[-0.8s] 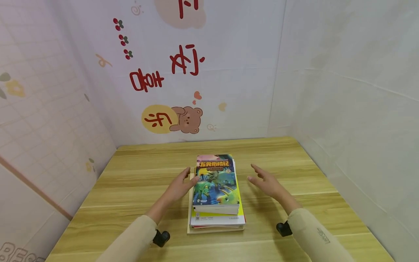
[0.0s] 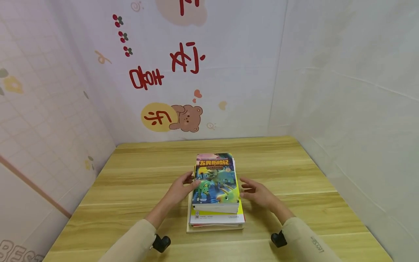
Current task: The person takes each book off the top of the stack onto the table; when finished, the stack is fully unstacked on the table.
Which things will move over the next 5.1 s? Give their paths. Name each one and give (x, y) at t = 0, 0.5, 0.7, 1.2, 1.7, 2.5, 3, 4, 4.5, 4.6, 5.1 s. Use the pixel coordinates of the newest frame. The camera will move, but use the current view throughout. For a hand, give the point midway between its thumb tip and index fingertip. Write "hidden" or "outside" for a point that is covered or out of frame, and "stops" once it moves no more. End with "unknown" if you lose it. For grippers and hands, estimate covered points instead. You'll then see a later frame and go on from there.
dark green and blue cartoon book: (215, 178) (216, 178) (216, 178) (216, 179) (215, 179) (206, 176) (201, 176) (166, 153) (151, 151) (148, 153) (140, 157)
left hand: (195, 177) (199, 182) (199, 182) (199, 182) (198, 181) (189, 176) (182, 177) (150, 156) (135, 154) (132, 155) (126, 159)

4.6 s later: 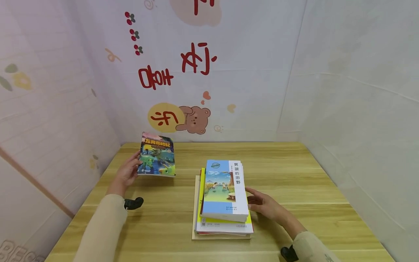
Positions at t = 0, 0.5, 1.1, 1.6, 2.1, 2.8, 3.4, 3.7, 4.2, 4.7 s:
dark green and blue cartoon book: (156, 155) (148, 159) (145, 158) (141, 158) stops
left hand: (138, 156) (132, 159) (127, 163) (118, 164) (110, 161) (128, 146) (177, 161) (193, 171) (201, 184) (206, 189)

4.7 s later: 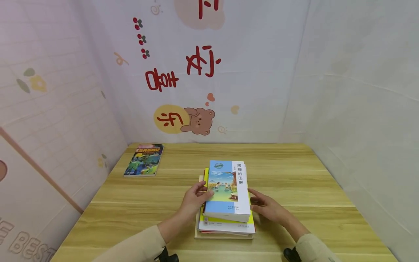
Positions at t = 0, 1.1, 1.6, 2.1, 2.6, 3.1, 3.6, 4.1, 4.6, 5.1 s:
light blue and white book: (228, 187) (227, 188) (227, 188) (225, 186) (225, 188) (223, 185) (216, 174) (203, 160) (191, 156) (182, 155)
left hand: (209, 188) (210, 189) (210, 189) (209, 186) (208, 186) (205, 184) (198, 176) (185, 164) (174, 160) (167, 157)

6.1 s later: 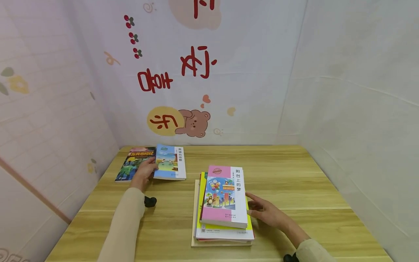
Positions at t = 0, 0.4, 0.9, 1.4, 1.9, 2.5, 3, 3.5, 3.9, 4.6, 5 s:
left hand: (154, 162) (151, 161) (149, 157) (159, 156) (178, 169) (199, 188) (206, 190) stops

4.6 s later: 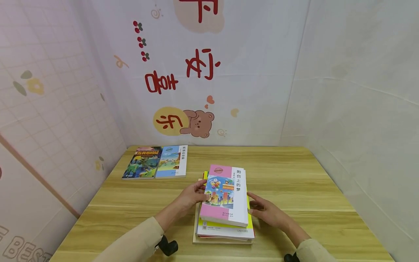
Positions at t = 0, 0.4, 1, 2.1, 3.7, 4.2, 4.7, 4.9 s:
pink book with colorful city cover: (223, 193) (222, 193) (222, 193) (216, 194) (139, 199) (120, 202) (117, 201) (115, 202)
left hand: (208, 191) (207, 191) (205, 192) (201, 191) (123, 195) (102, 204) (99, 197) (100, 188)

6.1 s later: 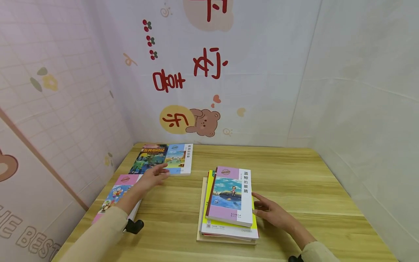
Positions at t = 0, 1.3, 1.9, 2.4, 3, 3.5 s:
lilac book with whale cover: (231, 194) (231, 194) (231, 194) (226, 194) (223, 194) (218, 194)
left hand: (167, 170) (214, 183) (216, 186) (211, 184) (210, 187) (206, 188)

